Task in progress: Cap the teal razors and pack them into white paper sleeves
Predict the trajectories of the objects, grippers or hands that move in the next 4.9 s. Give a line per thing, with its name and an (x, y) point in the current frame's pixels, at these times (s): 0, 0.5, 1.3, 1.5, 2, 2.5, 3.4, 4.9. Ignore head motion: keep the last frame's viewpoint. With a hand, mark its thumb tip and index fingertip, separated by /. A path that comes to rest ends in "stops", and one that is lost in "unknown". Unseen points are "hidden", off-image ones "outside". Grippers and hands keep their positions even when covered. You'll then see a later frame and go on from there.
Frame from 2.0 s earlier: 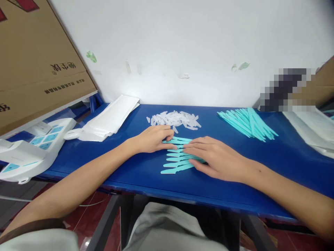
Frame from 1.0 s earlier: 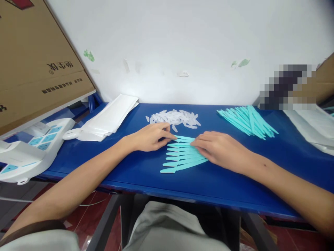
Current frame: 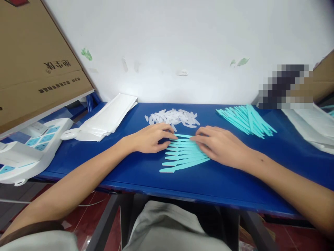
teal razor: hidden hidden (216, 116) (193, 134) (183, 138) (183, 136) (185, 134) (186, 132)
left hand: (171, 143)/(177, 142) (176, 162)/(187, 138) (176, 176)/(190, 143) (179, 162)/(188, 140) (177, 157)/(183, 146) (176, 156)/(183, 143) (174, 156)/(182, 144) (175, 147)/(181, 136)
right hand: (200, 140)/(193, 140) (229, 119)/(227, 118) (220, 118)/(212, 115) (196, 134)/(188, 132) (193, 144)/(186, 142) (192, 147)/(184, 138) (194, 150)/(186, 148) (192, 150)/(185, 144)

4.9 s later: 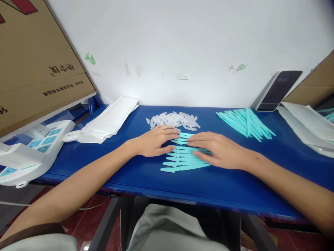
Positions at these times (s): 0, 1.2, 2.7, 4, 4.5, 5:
left hand: (176, 149)/(182, 138) (174, 149)/(182, 140) (176, 150)/(183, 141) (168, 132)/(171, 131) (167, 132)/(168, 134) (166, 137)/(168, 139)
right hand: (193, 152)/(185, 147) (194, 159)/(184, 152) (194, 158)/(201, 162) (199, 137)/(191, 135) (202, 136)/(198, 133) (191, 133)/(192, 136)

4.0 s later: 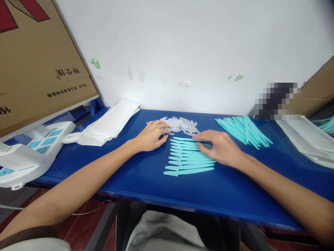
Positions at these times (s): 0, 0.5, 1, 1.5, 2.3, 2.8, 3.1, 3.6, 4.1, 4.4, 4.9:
teal razor: (188, 139) (188, 139) (187, 138) (185, 137) (186, 143) (189, 142) (189, 139) (196, 131) (193, 128) (191, 127) (189, 134)
clear plastic razor cap: hidden (170, 136) (168, 136) (157, 134) (164, 139) (164, 136) (163, 135) (166, 140) (166, 140) (166, 140) (166, 143)
left hand: (168, 136)/(171, 136) (168, 137)/(168, 139) (166, 142)/(168, 143) (154, 139)/(155, 142) (165, 141)/(165, 141) (164, 140)/(166, 139) (164, 140)/(166, 140) (163, 136)/(172, 136) (164, 138)/(172, 135) (163, 135)/(168, 137) (163, 145)/(165, 144)
right hand: (199, 143)/(191, 141) (202, 142)/(198, 139) (191, 139)/(192, 141) (191, 138)/(192, 141) (191, 143)/(191, 143) (194, 144)/(199, 146) (195, 142)/(200, 144) (201, 134)/(203, 135) (201, 130)/(200, 132) (200, 129)/(199, 131) (196, 136)/(194, 137)

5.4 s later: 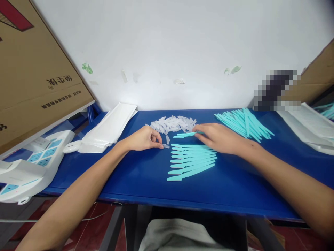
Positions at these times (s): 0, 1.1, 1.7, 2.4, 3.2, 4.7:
teal razor: (188, 135) (187, 138) (186, 136) (184, 134) (183, 125) (181, 131)
clear plastic razor cap: (166, 146) (167, 141) (168, 140) (168, 137) (167, 129) (168, 128)
left hand: (166, 148)/(160, 148) (166, 143)/(167, 142) (166, 142)/(166, 141) (167, 139)/(166, 138) (166, 131)/(166, 129) (168, 131)/(168, 124)
right hand: (196, 134)/(193, 136) (195, 138)/(192, 139) (194, 136)/(191, 137) (194, 133)/(189, 133) (196, 124)/(190, 126) (192, 134)/(183, 129)

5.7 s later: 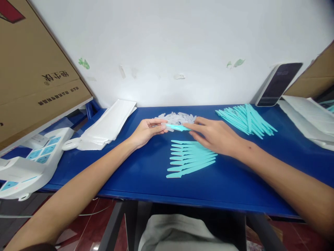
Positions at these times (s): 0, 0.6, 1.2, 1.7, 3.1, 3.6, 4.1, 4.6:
teal razor: (181, 128) (180, 127) (180, 127) (181, 128) (186, 134) stops
clear plastic razor cap: (169, 125) (169, 125) (172, 125) (173, 126) (175, 133) stops
left hand: (168, 127)/(167, 122) (167, 126)/(167, 121) (172, 125)/(171, 121) (171, 126)/(174, 124) (165, 129)/(169, 125) (170, 131)/(175, 128) (167, 133)/(173, 136) (167, 132)/(177, 130)
right hand: (192, 131)/(184, 127) (193, 130)/(185, 126) (190, 131)/(181, 126) (189, 131)/(179, 126) (190, 135)/(183, 132) (191, 141)/(192, 141) (190, 146)/(193, 145) (194, 147)/(198, 146)

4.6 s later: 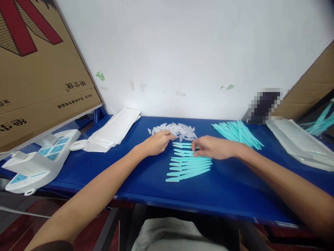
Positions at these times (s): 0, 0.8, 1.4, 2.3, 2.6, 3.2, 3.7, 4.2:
teal razor: (187, 152) (188, 154) (191, 153) (190, 150) (190, 150) (190, 147) (193, 146) (193, 147)
clear plastic razor cap: hidden (171, 138) (170, 142) (171, 143) (172, 142) (168, 145) (172, 149) (172, 150)
left hand: (168, 140)/(177, 139) (168, 141)/(172, 145) (167, 145)/(174, 141) (167, 142)/(168, 145) (169, 142)/(171, 143) (165, 146)/(169, 146) (172, 151)/(172, 151) (171, 151)/(172, 151)
right hand: (191, 155)/(195, 155) (195, 156)/(196, 156) (200, 159)/(205, 158) (199, 157)/(202, 157) (197, 154)/(199, 154) (194, 148)/(194, 148) (197, 148)/(189, 147) (196, 148)/(189, 149)

